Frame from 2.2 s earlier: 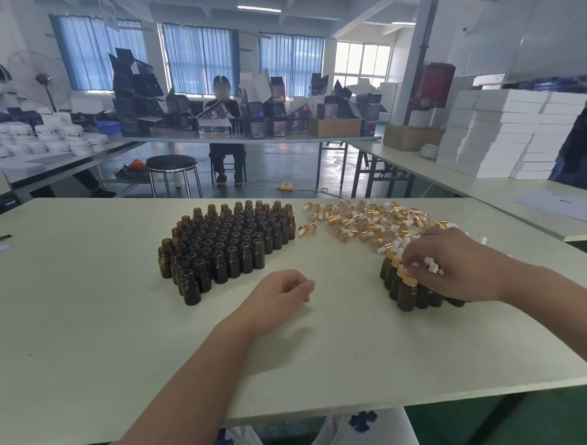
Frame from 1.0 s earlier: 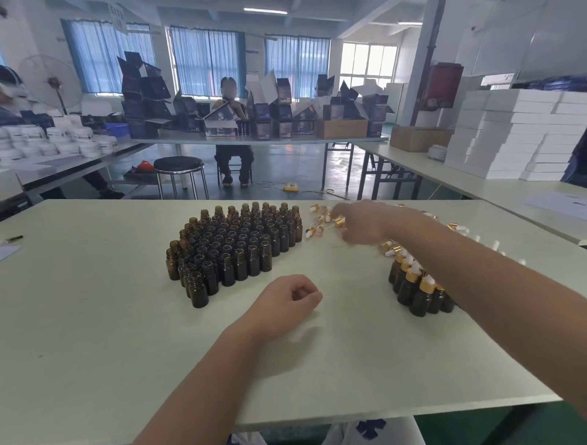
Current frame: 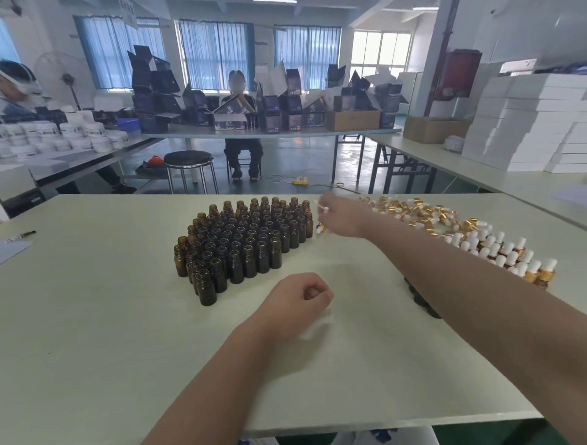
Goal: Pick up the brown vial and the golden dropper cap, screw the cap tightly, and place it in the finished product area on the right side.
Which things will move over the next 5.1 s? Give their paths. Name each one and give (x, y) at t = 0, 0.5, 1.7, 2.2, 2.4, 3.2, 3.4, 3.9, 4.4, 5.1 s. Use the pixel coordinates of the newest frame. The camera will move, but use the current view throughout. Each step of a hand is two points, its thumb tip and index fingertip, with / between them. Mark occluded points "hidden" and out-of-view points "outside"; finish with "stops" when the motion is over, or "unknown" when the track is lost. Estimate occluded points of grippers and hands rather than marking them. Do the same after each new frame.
brown glass vial: (275, 253) (283, 258) (296, 267) (294, 270) (296, 271) (299, 274) (299, 274) (298, 275) (300, 277) (300, 280)
gold dropper cap: (323, 209) (280, 233) (325, 264) (329, 267) (330, 271) (316, 264) (314, 264) (311, 265) (315, 269) (315, 271)
left hand: (329, 291)/(332, 297) (321, 288)/(327, 295) (305, 263)/(307, 259) (304, 269)/(303, 257) (306, 271)/(306, 261) (311, 272)/(309, 264) (312, 272)/(310, 264) (312, 274)/(312, 270) (316, 277)/(316, 270) (317, 279)/(314, 268)
right hand: (322, 215)/(321, 213) (279, 244)/(277, 239) (321, 252)/(315, 242) (322, 247)/(317, 261) (318, 251)/(318, 260) (315, 247)/(317, 255) (317, 247)/(316, 256) (315, 252)/(315, 260) (315, 244)/(332, 271) (315, 249)/(338, 271)

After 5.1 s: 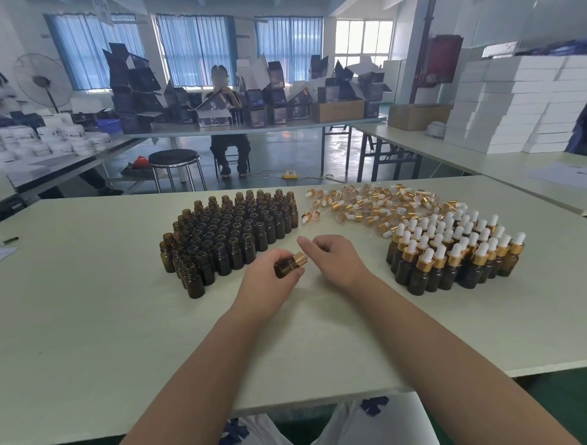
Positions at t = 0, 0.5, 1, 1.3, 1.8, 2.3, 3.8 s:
brown glass vial: (284, 267) (285, 263) (307, 246) (374, 238) (476, 286) (468, 277) hidden
gold dropper cap: (300, 259) (299, 253) (314, 226) (379, 219) (482, 267) (477, 257) hidden
left hand: (301, 266)/(299, 255) (300, 259)/(297, 256) (281, 242)/(297, 246) (289, 248)/(299, 261) (298, 260)/(301, 273) (299, 269)/(305, 273) (298, 270)/(303, 273)
right hand: (299, 237)/(322, 257) (303, 243)/(300, 246) (312, 212)/(309, 216) (371, 207)/(372, 210) (475, 262)/(472, 262) (473, 253)/(471, 250) (317, 219)/(306, 199)

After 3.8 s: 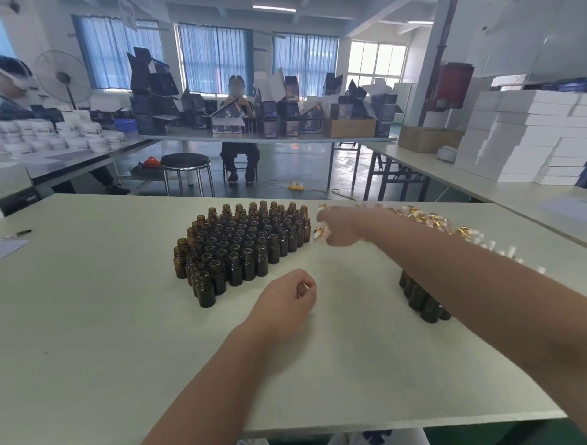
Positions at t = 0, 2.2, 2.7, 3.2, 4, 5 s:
brown glass vial: (206, 292) (226, 279) (308, 265) (298, 277) (306, 287) (298, 280)
gold dropper cap: (327, 232) (242, 252) (333, 247) (331, 259) (337, 257) (310, 267)
right hand: (331, 236)/(321, 215) (219, 257)/(234, 255) (313, 238)/(318, 246) (322, 246)/(322, 250) (348, 232)/(342, 232) (314, 247)/(310, 256)

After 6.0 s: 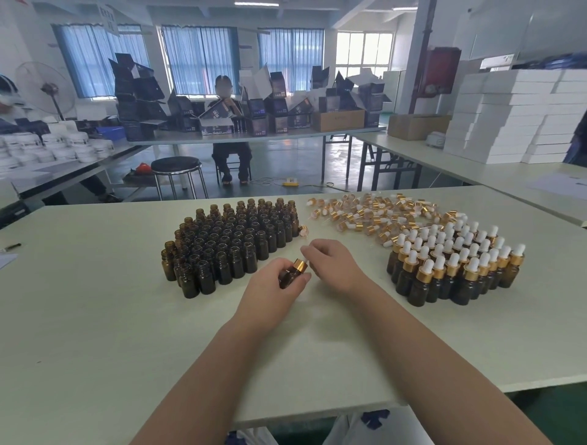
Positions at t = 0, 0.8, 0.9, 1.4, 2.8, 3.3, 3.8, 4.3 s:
brown glass vial: (288, 276) (289, 279) (289, 279) (289, 278) (379, 266) (383, 264) stops
gold dropper cap: (300, 265) (301, 269) (300, 269) (300, 268) (381, 250) (387, 248) stops
gold dropper cap: (304, 231) (304, 231) (304, 231) (304, 231) (304, 231) (304, 231) (303, 230) (303, 200)
left hand: (307, 272)/(301, 273) (311, 275)/(302, 273) (311, 274)/(303, 273) (311, 275)/(303, 273) (315, 277)/(306, 286) stops
right hand: (301, 246)/(312, 263) (295, 245)/(318, 269) (295, 240)/(316, 267) (294, 246)/(317, 268) (377, 237)/(394, 236) (363, 229)/(371, 222) (303, 233)/(317, 237) (310, 212)/(305, 221)

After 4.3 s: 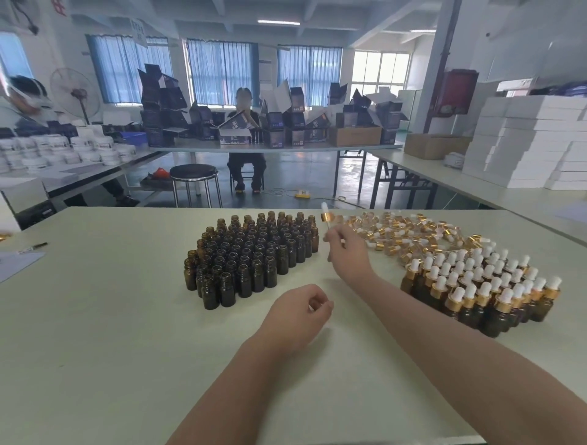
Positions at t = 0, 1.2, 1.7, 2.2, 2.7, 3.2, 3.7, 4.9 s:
brown glass vial: (271, 273) (303, 268) (307, 290) (284, 275) (293, 281) (292, 282) (299, 285) (307, 289)
gold dropper cap: (327, 217) (308, 232) (316, 252) (306, 264) (314, 281) (315, 280) (330, 261) (319, 276)
left hand: (330, 299)/(328, 305) (315, 279)/(315, 293) (320, 285)/(322, 271) (294, 261)/(298, 265) (307, 270)/(311, 276) (306, 272)/(312, 279) (313, 276)/(310, 270) (325, 285)/(317, 283)
right hand: (333, 229)/(328, 238) (312, 246)/(306, 257) (318, 265)/(311, 279) (315, 273)/(314, 279) (302, 288)/(306, 279) (306, 290)/(303, 282) (322, 260)/(321, 260) (321, 264)/(316, 274)

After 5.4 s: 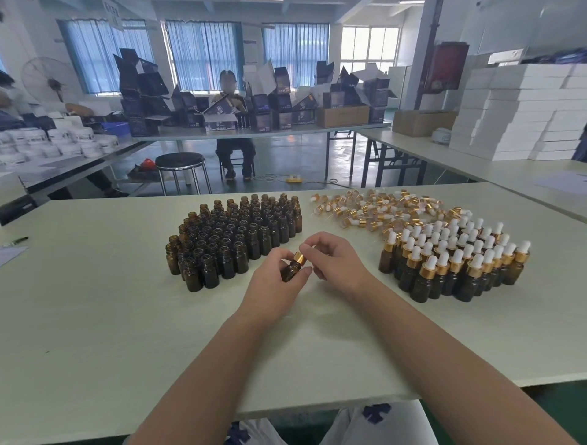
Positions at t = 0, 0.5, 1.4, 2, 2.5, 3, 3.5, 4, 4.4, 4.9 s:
brown glass vial: (290, 271) (293, 274) (293, 274) (294, 275) (295, 275) (333, 254) (385, 267) (390, 269) stops
gold dropper cap: (299, 259) (305, 264) (304, 265) (305, 265) (306, 264) (339, 237) (390, 250) (394, 253) (395, 251) hidden
left hand: (310, 264)/(298, 259) (316, 271)/(305, 267) (316, 272)/(305, 267) (317, 271)/(306, 268) (317, 273)/(301, 273) (322, 272)/(307, 267) (318, 273)/(307, 276) (315, 276)/(307, 279) (314, 276)/(308, 277) (284, 256)/(271, 239)
right hand: (300, 243)/(299, 249) (303, 235)/(319, 264) (307, 250)/(311, 262) (302, 245)/(317, 266) (301, 247)/(308, 264) (328, 228)/(333, 229) (384, 238)/(384, 238) (397, 241)/(390, 239) (348, 220)/(339, 212) (336, 232)/(336, 224)

